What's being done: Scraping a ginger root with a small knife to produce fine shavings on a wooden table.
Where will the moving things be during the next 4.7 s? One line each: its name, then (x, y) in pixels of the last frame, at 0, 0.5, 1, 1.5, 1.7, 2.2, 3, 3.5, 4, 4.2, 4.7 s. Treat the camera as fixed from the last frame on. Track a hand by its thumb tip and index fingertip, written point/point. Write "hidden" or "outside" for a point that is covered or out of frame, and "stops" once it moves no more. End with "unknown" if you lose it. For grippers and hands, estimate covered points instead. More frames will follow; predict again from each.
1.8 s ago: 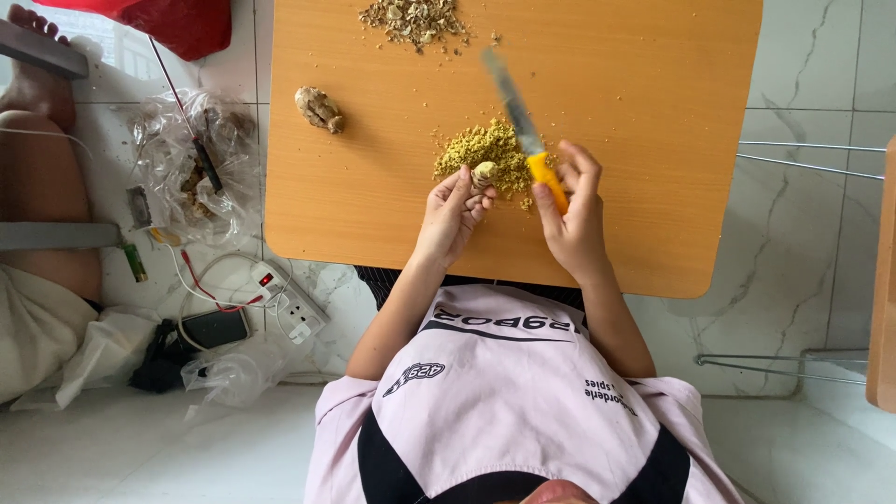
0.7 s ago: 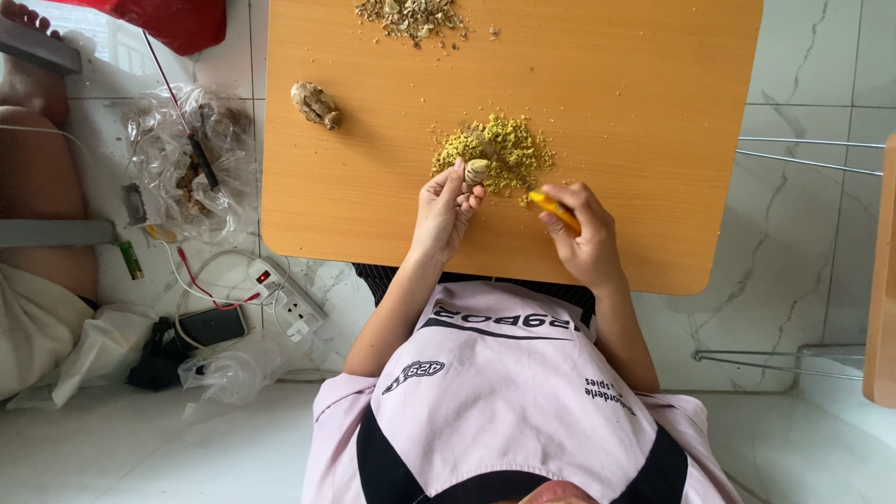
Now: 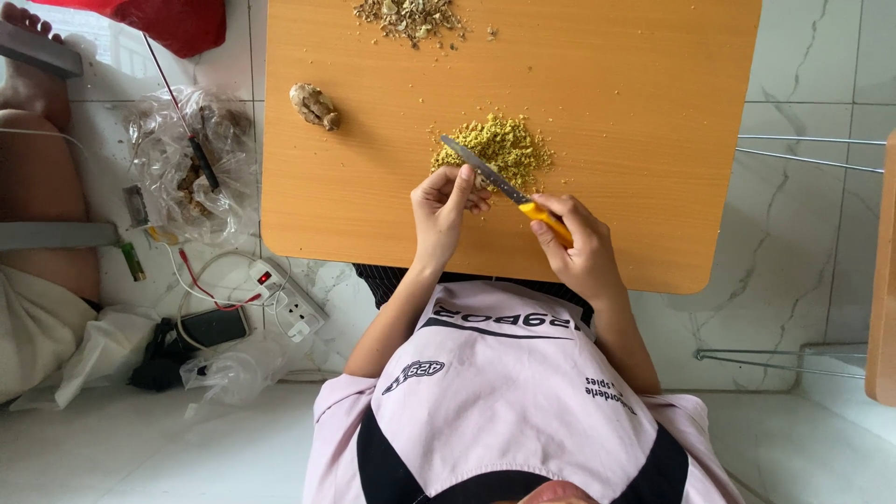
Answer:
small knife with yellow handle: (510, 192) (528, 175) (515, 183) (521, 173) (520, 173) (513, 172) (518, 178) (516, 191) (528, 193) (535, 186) (534, 185)
small ginger piece with peeled tip: (479, 181) (489, 176) (485, 172) (517, 197) (519, 192) (504, 177) (510, 193) (477, 147) (447, 126) (490, 175) (511, 167)
left hand: (466, 168)/(477, 182) (477, 174)/(480, 164) (474, 173)/(479, 163) (514, 200)/(512, 184) (519, 199)/(518, 189) (501, 183)/(506, 185) (509, 202)/(506, 203) (487, 157)/(476, 163) (459, 134)/(446, 140) (491, 184)/(479, 185) (511, 180)/(498, 176)
right hand: (533, 223)/(533, 198) (549, 213)/(548, 190) (539, 218)/(540, 195) (540, 209)/(540, 187) (538, 210)/(540, 187) (531, 211)/(531, 189) (536, 221)/(538, 198) (536, 227)/(537, 206) (548, 231)/(547, 211) (551, 224)/(554, 206) (544, 221)/(547, 203)

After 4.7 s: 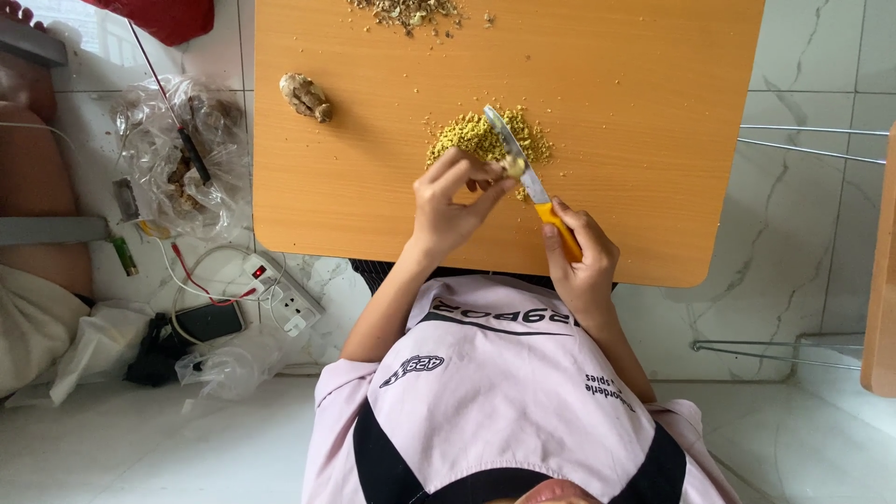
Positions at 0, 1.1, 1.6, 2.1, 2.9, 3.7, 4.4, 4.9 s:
small knife with yellow handle: (533, 185) (525, 190) (521, 181) (524, 184) (509, 180) (534, 183) (677, 134) (597, 159)
small ginger piece with peeled tip: (511, 167) (471, 128) (521, 203) (485, 146) (518, 191) (497, 158) (432, 175) (436, 175)
left hand: (511, 179)/(497, 176) (475, 138)/(479, 147) (517, 213)/(516, 203) (485, 159)/(484, 151) (516, 199)/(517, 192) (500, 165)/(500, 167) (439, 178)/(430, 167) (442, 179)/(431, 170)
right hand: (544, 221)/(548, 203) (540, 226)/(543, 207) (537, 221)/(542, 199) (539, 219)/(540, 201) (548, 209)/(543, 205) (575, 208)/(560, 205) (680, 169)/(689, 168) (610, 197)/(621, 188)

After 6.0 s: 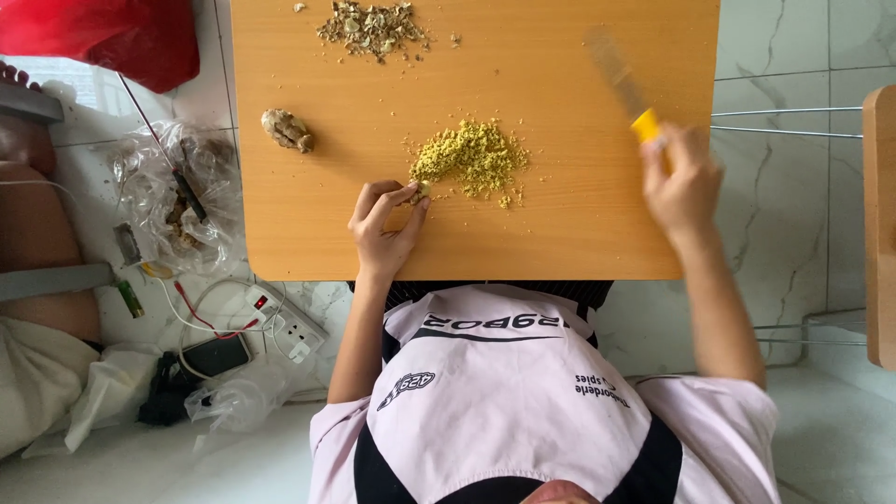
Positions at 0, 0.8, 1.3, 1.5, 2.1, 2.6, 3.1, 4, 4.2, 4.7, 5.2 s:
small knife with yellow handle: (636, 108) (704, 144) (651, 165) (704, 193) (544, 195) (698, 237) (613, 168) (544, 197) (542, 220) (511, 229) (458, 243)
small ginger piece with peeled tip: (419, 190) (417, 189) (419, 190) (419, 190) (418, 195) (417, 193) (417, 192) (416, 194) (415, 192) (389, 179) (341, 187)
left hand: (425, 194)/(415, 186) (423, 198)/(413, 184) (426, 199)/(416, 185) (427, 199)/(415, 186) (427, 195)/(418, 188) (425, 199)/(413, 188) (425, 197)/(416, 185) (424, 195)/(415, 188) (422, 195)/(412, 188) (393, 186)/(372, 171) (335, 193)/(323, 197)
right hand: (646, 141)/(653, 128) (702, 182)/(712, 179) (657, 203)/(667, 201) (729, 210)/(746, 199) (550, 231)/(557, 233) (742, 237)/(742, 220) (643, 155)/(643, 147) (580, 178)/(583, 172) (576, 204)/(578, 197) (542, 222)/(542, 217) (491, 238)/(489, 234)

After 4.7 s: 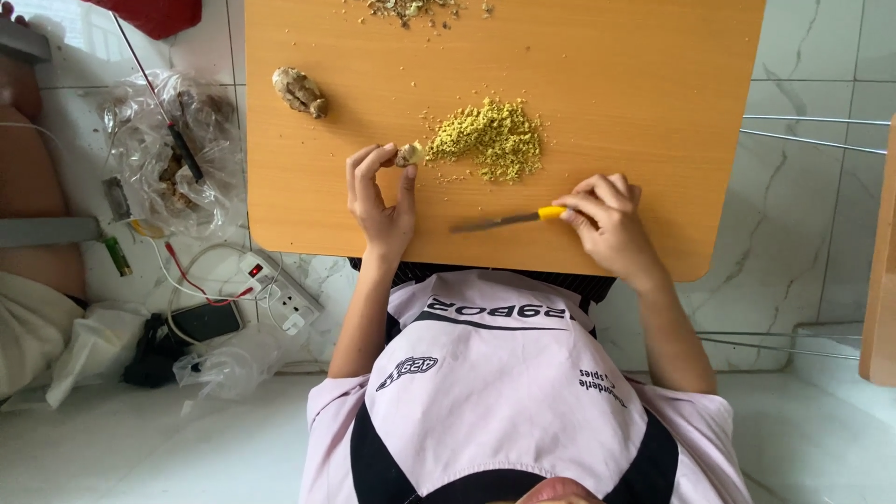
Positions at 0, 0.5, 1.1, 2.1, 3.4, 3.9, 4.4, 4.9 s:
small knife with yellow handle: (525, 217) (470, 227) (455, 203) (589, 94) (582, 115) (528, 213) (537, 182) (530, 187)
small ginger piece with peeled tip: (409, 154) (356, 159) (324, 155) (395, 190) (374, 155) (390, 100) (398, 98) (406, 99)
left hand: (412, 162)/(392, 144) (350, 165)/(337, 168) (308, 170)/(304, 169) (389, 198)/(376, 195) (364, 172)/(360, 132) (368, 118)/(390, 91) (377, 114)/(402, 94) (390, 115)/(409, 98)
right hand: (559, 212)/(558, 207) (505, 225)/(502, 220) (489, 202)/(488, 200) (630, 107)/(630, 102) (618, 131)/(617, 126) (563, 213)/(555, 204) (572, 199)/(568, 189) (557, 204)/(551, 195)

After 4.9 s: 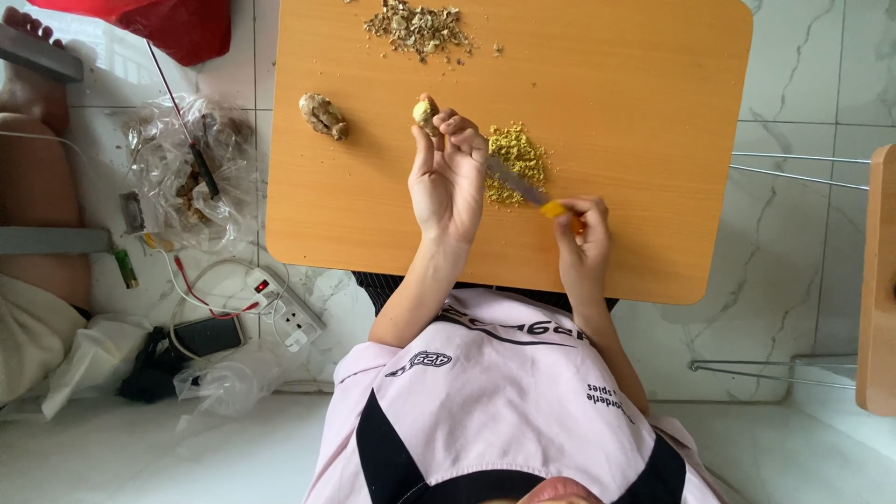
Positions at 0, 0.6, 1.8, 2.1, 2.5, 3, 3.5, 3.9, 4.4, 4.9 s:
small knife with yellow handle: (535, 197) (546, 209) (477, 72) (494, 119) (489, 82) (475, 78) (487, 223) (503, 211) (508, 201) (522, 209)
small ginger piece with peeled tip: (424, 113) (426, 121) (360, 190) (336, 182) (338, 177) (272, 214) (257, 196) stops
left hand: (408, 127)/(426, 113) (420, 133)/(426, 97) (358, 196)/(359, 174) (330, 191)/(333, 166) (330, 185)/(335, 160) (269, 227)/(260, 202) (250, 212)/(265, 201) stops
right hand: (560, 213)/(554, 206) (574, 222)/(570, 214) (513, 61)/(513, 64) (529, 100)/(525, 102) (518, 75)/(523, 72) (513, 58)/(506, 61) (526, 222)/(529, 230) (534, 218)/(542, 217) (536, 210)/(543, 212) (550, 219)/(558, 221)

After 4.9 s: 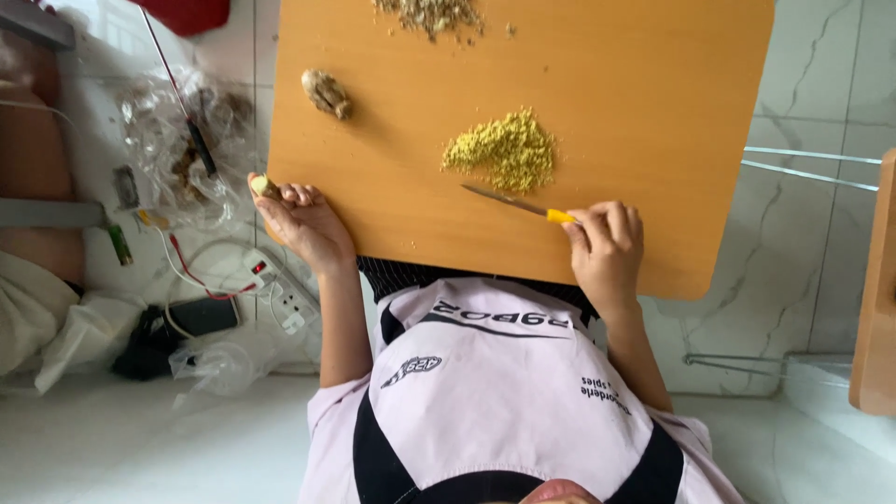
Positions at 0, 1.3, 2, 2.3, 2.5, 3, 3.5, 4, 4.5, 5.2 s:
small knife with yellow handle: (533, 209) (559, 216) (557, 258) (575, 201) (623, 193) (568, 199) (560, 194) (571, 201) (602, 192) (545, 197)
small ginger piece with peeled tip: (265, 188) (275, 188) (278, 189) (282, 187) (280, 188) (528, 208) (545, 187) (490, 145) (488, 159) (492, 140)
left hand: (254, 201)/(270, 188) (268, 201)/(278, 186) (272, 204)/(278, 186) (276, 201)/(283, 185) (274, 201)/(285, 187) (535, 214)/(534, 189) (545, 195)/(548, 199) (493, 154)/(491, 153) (474, 155)/(488, 146) (488, 148)/(484, 141)
right hand: (562, 220)/(570, 222) (594, 219)/(595, 213) (588, 249)/(591, 245) (611, 207)/(614, 203) (653, 204)/(653, 202) (600, 218)/(605, 208) (587, 214)/(596, 204) (600, 222)/(608, 212) (621, 224)/(624, 209) (568, 231)/(564, 214)

